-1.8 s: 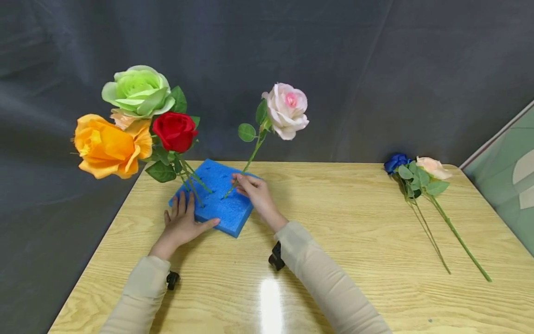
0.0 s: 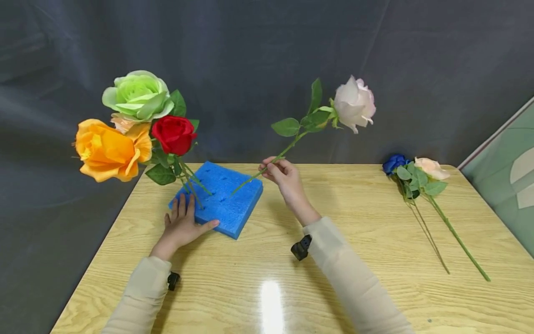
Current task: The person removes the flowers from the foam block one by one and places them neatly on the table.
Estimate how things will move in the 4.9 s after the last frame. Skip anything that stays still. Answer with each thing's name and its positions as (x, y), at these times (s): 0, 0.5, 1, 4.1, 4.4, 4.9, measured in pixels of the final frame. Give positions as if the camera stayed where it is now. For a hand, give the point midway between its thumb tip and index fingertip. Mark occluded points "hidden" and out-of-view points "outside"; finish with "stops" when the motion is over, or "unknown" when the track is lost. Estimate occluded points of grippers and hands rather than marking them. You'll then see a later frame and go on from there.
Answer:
pale pink rose: (352, 105) (359, 83) (352, 82) (381, 155) (378, 159) (378, 160)
right hand: (271, 164) (304, 163) (330, 161) (408, 211) (405, 213) unknown

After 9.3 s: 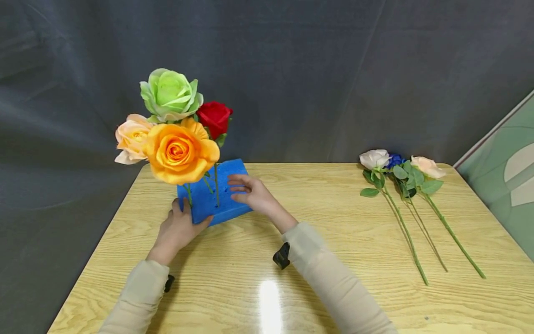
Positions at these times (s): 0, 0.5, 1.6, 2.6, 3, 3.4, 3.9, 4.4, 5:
red rose: (215, 120) (215, 120) (230, 125) (254, 129) (261, 128) (274, 124) (276, 117) (271, 115) (288, 98)
right hand: (235, 186) (230, 188) (225, 189) (229, 189) (232, 187) (236, 184) (243, 181) (242, 179) (255, 168)

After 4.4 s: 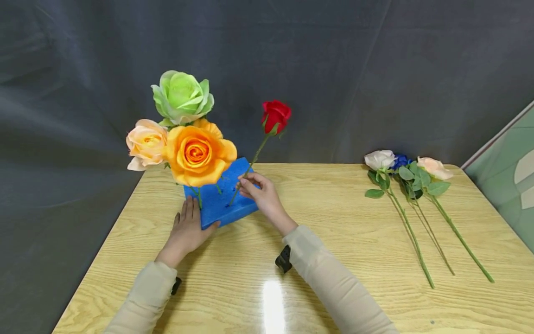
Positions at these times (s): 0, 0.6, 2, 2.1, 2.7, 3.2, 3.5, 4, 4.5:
red rose: (275, 117) (293, 98) (326, 109) (334, 113) (356, 131) (362, 148) (363, 155) (360, 161) (359, 162)
right hand: (246, 180) (259, 169) (331, 176) (339, 179) (365, 192) (377, 203) (379, 206) stops

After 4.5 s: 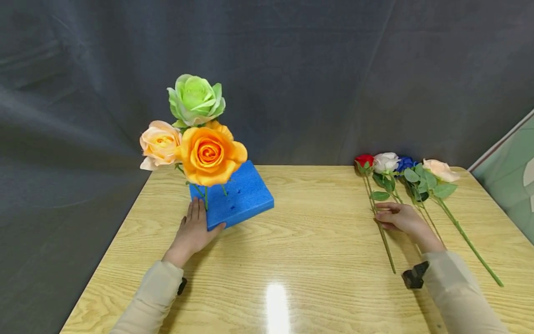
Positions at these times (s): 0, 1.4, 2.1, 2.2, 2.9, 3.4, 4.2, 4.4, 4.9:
orange rose: (212, 154) (212, 154) (212, 154) (212, 154) (212, 154) (212, 154) (212, 154) (210, 154) (232, 160)
right hand: (381, 211) (368, 189) (311, 175) (302, 173) (256, 175) (239, 180) (228, 181) (226, 181) (235, 180)

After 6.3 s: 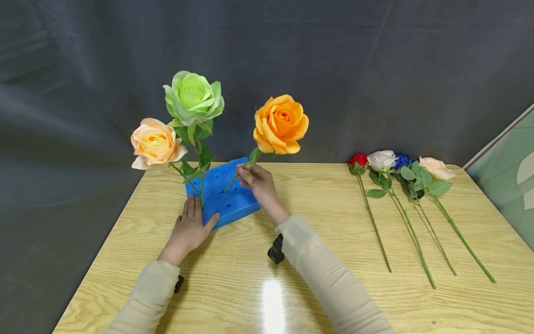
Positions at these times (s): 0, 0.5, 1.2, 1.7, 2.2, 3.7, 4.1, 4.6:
orange rose: (280, 125) (300, 116) (323, 78) (336, 81) (325, 111) (334, 153) (336, 159) (334, 162)
right hand: (244, 168) (250, 159) (285, 162) (322, 169) (343, 183) (364, 207) (366, 210) (364, 213)

